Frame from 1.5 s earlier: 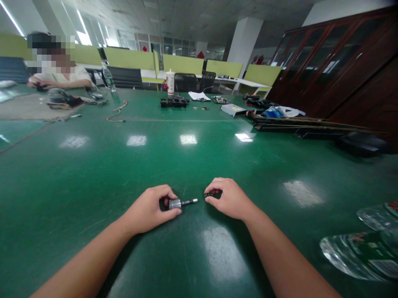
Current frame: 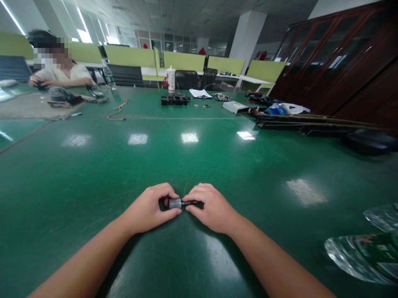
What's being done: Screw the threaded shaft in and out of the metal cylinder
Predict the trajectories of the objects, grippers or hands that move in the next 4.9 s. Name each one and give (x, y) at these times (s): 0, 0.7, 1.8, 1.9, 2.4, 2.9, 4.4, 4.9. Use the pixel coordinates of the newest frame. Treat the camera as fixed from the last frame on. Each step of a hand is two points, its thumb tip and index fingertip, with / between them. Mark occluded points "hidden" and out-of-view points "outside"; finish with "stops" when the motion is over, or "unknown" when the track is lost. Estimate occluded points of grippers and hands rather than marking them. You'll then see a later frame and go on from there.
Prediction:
black coil spring: (193, 204) (195, 204) (201, 200) (203, 200) (207, 197) (193, 203) (196, 203) (197, 203)
right hand: (187, 208)/(182, 204) (189, 209)/(185, 205) (193, 206)/(193, 205) (196, 204)/(195, 203) (201, 201)/(200, 200) (188, 208)/(184, 205) (190, 209)/(187, 205) (191, 208)/(190, 205)

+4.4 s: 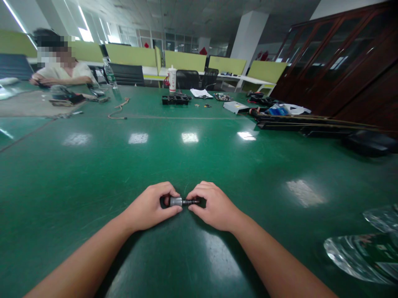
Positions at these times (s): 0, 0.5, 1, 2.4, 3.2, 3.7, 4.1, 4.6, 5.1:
right hand: (190, 207)/(188, 204) (191, 206)/(190, 203) (197, 204)/(196, 203) (189, 207)/(185, 204) (188, 208)/(184, 204) (191, 208)/(187, 205) stops

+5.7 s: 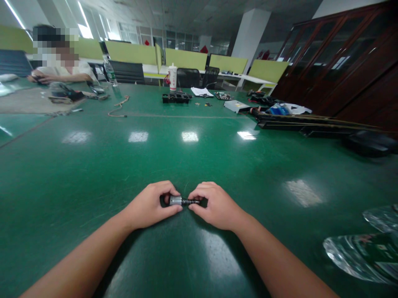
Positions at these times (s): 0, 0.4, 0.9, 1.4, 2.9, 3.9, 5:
black coil spring: (198, 201) (199, 201) (203, 200) (208, 197) (198, 203) stops
right hand: (191, 206)/(189, 204) (192, 206)/(190, 204) (198, 205)/(196, 204) (200, 204)/(198, 201) (190, 209)/(189, 205) stops

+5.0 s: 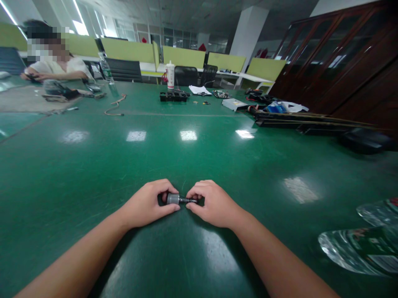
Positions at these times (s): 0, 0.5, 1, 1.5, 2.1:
black coil spring: (196, 200) (196, 200) (208, 193) (198, 197) (191, 199)
right hand: (188, 205)/(188, 201) (189, 206)/(188, 202) (202, 198)/(200, 197) (191, 204)/(188, 200) (186, 205)/(182, 200)

